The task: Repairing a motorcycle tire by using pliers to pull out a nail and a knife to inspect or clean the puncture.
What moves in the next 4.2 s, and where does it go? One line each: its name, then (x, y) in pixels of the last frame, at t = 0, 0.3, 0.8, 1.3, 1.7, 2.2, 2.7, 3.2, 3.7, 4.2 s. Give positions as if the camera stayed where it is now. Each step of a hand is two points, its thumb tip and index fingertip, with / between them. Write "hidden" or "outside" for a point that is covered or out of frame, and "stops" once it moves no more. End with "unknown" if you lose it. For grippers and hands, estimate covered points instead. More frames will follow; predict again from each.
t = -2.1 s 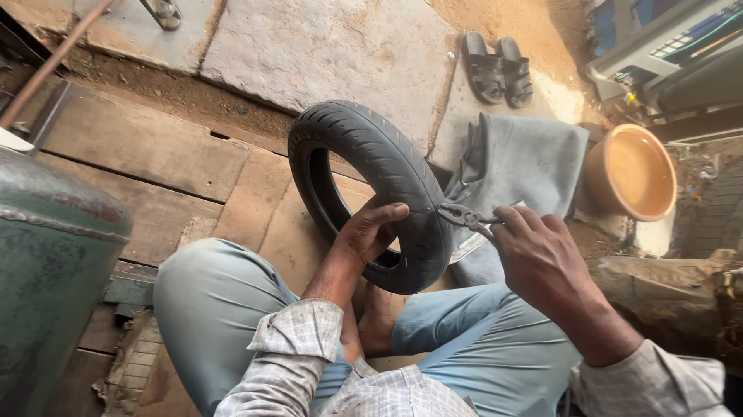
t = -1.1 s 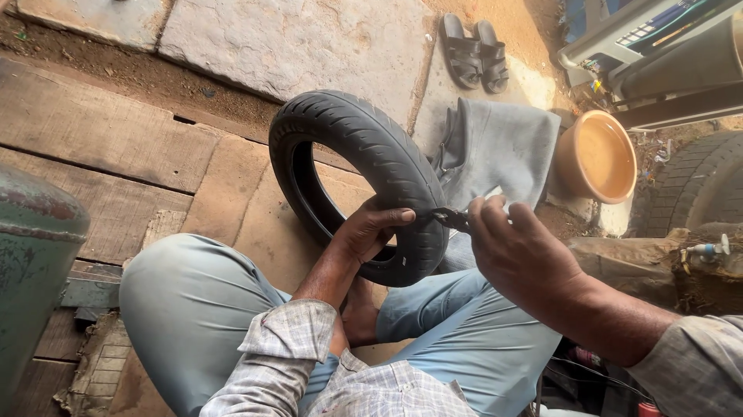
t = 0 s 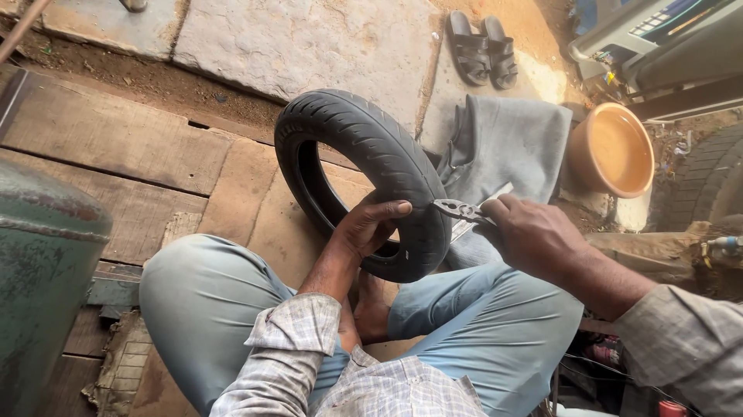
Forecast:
black motorcycle tire: (362, 184) (364, 183) (364, 182) (362, 184) (359, 186) (361, 185) (362, 185) (361, 185) (346, 185) (322, 174)
metal pliers: (471, 214) (467, 222) (472, 213) (463, 208) (462, 213) (459, 219) (455, 225) (460, 213) (467, 237) (442, 247)
left hand: (406, 206)/(417, 190) (404, 205)/(414, 188) (403, 205)/(414, 187) (403, 206)/(414, 190) (402, 207)/(415, 190) (400, 204)/(411, 189) (397, 204)/(408, 187) (392, 201)/(406, 184) (393, 211)/(400, 185) (388, 227)/(394, 203)
right hand: (476, 230)/(489, 215) (465, 241)/(471, 226) (478, 232)/(487, 225) (498, 221)/(494, 211) (497, 227)/(502, 222) (480, 241)/(487, 242) (463, 249)/(467, 252) (468, 235)/(463, 227) (478, 247)/(470, 263) (452, 255)/(439, 266)

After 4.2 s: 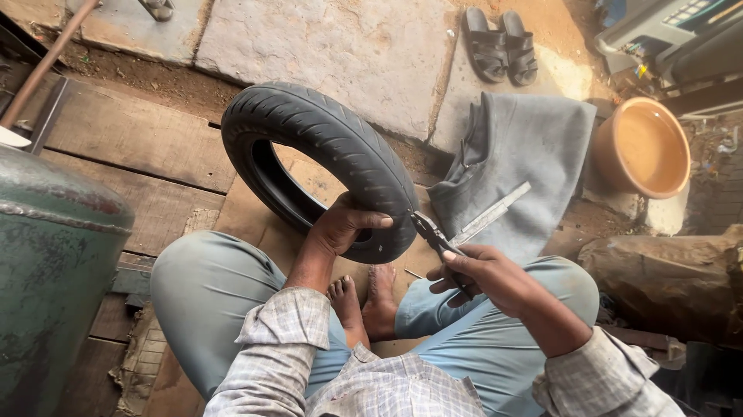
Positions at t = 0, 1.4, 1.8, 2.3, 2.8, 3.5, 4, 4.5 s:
black motorcycle tire: (320, 170) (332, 171) stops
metal pliers: (441, 244) (450, 250) (455, 251) (466, 259) (447, 244) (449, 254) (450, 258) (452, 260)
left hand: (386, 223)/(393, 200) (398, 242)/(404, 219) (406, 242)/(410, 220) (397, 229)/(401, 205) (396, 231)/(400, 208) (401, 247)/(406, 224) (401, 249)/(405, 226) (404, 251)/(406, 230)
right hand: (451, 252)/(439, 264) (444, 261)/(466, 286) (454, 265)/(462, 274) (469, 267)/(464, 286) (450, 247)/(445, 266) (450, 263)/(461, 284) (450, 269)/(459, 289) (454, 273)/(461, 290)

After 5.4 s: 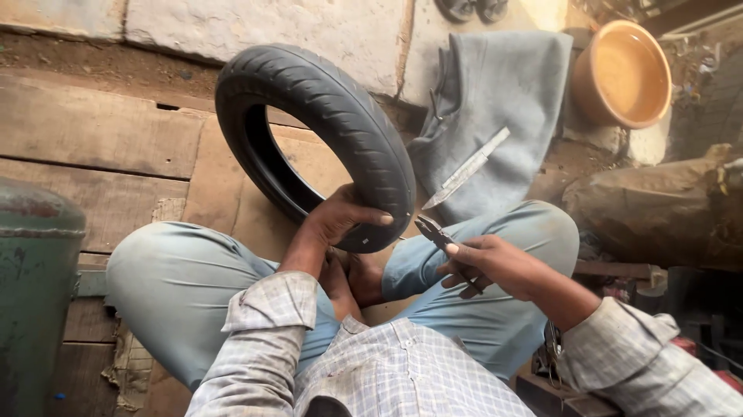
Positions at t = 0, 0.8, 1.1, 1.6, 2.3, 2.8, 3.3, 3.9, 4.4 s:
metal pliers: (445, 243) (436, 240) (436, 241) (431, 238) (429, 247) (433, 251) stops
left hand: (386, 222)/(395, 198) (385, 228)/(389, 204) (386, 229)/(391, 204) (383, 227)/(392, 203) (382, 239)/(388, 205) (383, 241)/(390, 207) (384, 238)/(393, 206) (387, 235)/(394, 203) (385, 231)/(392, 201)
right hand: (451, 246)/(444, 268) (435, 239)/(441, 254) (432, 244)/(434, 267) (425, 250)/(438, 265) (426, 260)/(438, 275) (431, 266)/(437, 279) (431, 260)/(421, 268) (434, 262)/(435, 282) (442, 261)/(431, 280)

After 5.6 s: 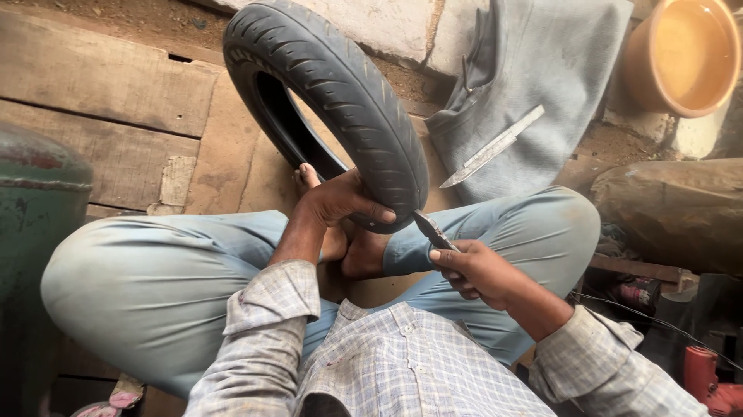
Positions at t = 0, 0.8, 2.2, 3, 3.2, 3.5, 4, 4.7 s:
black motorcycle tire: (326, 116) (335, 115) (332, 116) (333, 130) (326, 128) (313, 125) (313, 127) (307, 128)
metal pliers: (440, 240) (439, 247) (435, 252) (435, 195) (425, 189) (430, 129) (393, 138) (395, 134)
left hand: (389, 221)/(401, 185) (387, 221)/(398, 189) (385, 218)/(398, 186) (344, 138)/(371, 121) (334, 134)/(363, 115) (317, 124)/(346, 104) (319, 122)/(352, 108) (348, 134)/(355, 110)
right hand: (433, 251)/(446, 268) (433, 262)/(442, 276) (436, 264)/(422, 279) (459, 205)/(440, 227) (448, 196)/(425, 216) (447, 156)/(432, 135) (418, 150)/(401, 128) (416, 141)/(412, 135)

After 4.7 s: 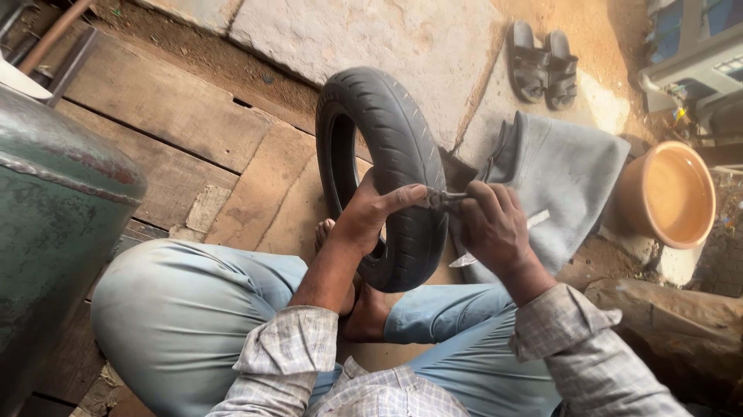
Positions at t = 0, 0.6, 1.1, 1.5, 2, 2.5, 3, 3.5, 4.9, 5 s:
left hand: (420, 191)/(423, 172) (393, 170)/(414, 166) (401, 176)/(415, 167) (391, 185)/(408, 172) (392, 185)/(409, 170) (392, 188)/(412, 173) (392, 191)/(408, 171) (390, 190)/(409, 171) (368, 182)/(393, 166) (367, 183)/(390, 165)
right hand: (463, 210)/(463, 204) (456, 214)/(458, 200) (463, 206)/(464, 202) (456, 208)/(462, 189) (451, 213)/(445, 210) (455, 208)/(457, 218) (457, 225)/(450, 243) (460, 227)/(463, 251) (453, 220)/(451, 246) (454, 218)/(453, 246)

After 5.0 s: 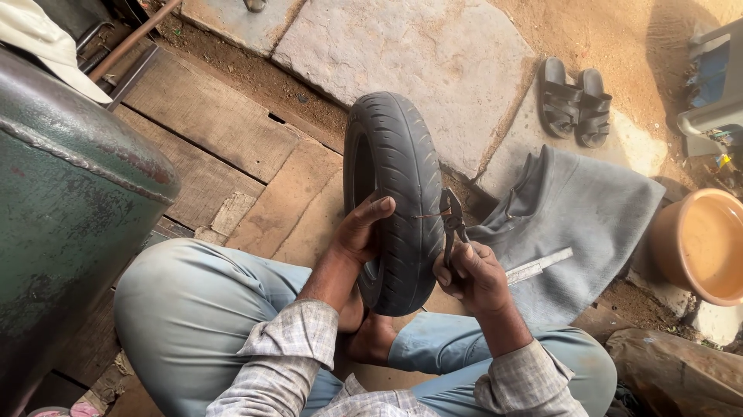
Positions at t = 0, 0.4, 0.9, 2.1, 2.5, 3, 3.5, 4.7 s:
black motorcycle tire: (394, 203) (392, 201) (401, 200) (433, 205) (431, 207) (435, 210) (435, 211) (419, 204)
metal pliers: (454, 227) (485, 226) (511, 222) (467, 192) (445, 201) (447, 195) (457, 200) (492, 205)
thin rusty nail: (432, 215) hidden hidden (429, 166) hidden hidden hidden hidden
left hand: (389, 200)/(413, 186) (387, 199)/(412, 182) (399, 200)/(419, 180) (418, 162)/(420, 157) (448, 168)/(442, 175) (430, 161)/(424, 169) (263, 151)/(255, 146) (401, 186)/(422, 179)
right hand: (470, 244)/(466, 271) (489, 236)/(481, 260) (510, 240)/(490, 262) (456, 205)/(466, 182) (451, 219)/(456, 190) (452, 217)/(461, 197) (457, 216)/(465, 201) (468, 213)/(466, 197)

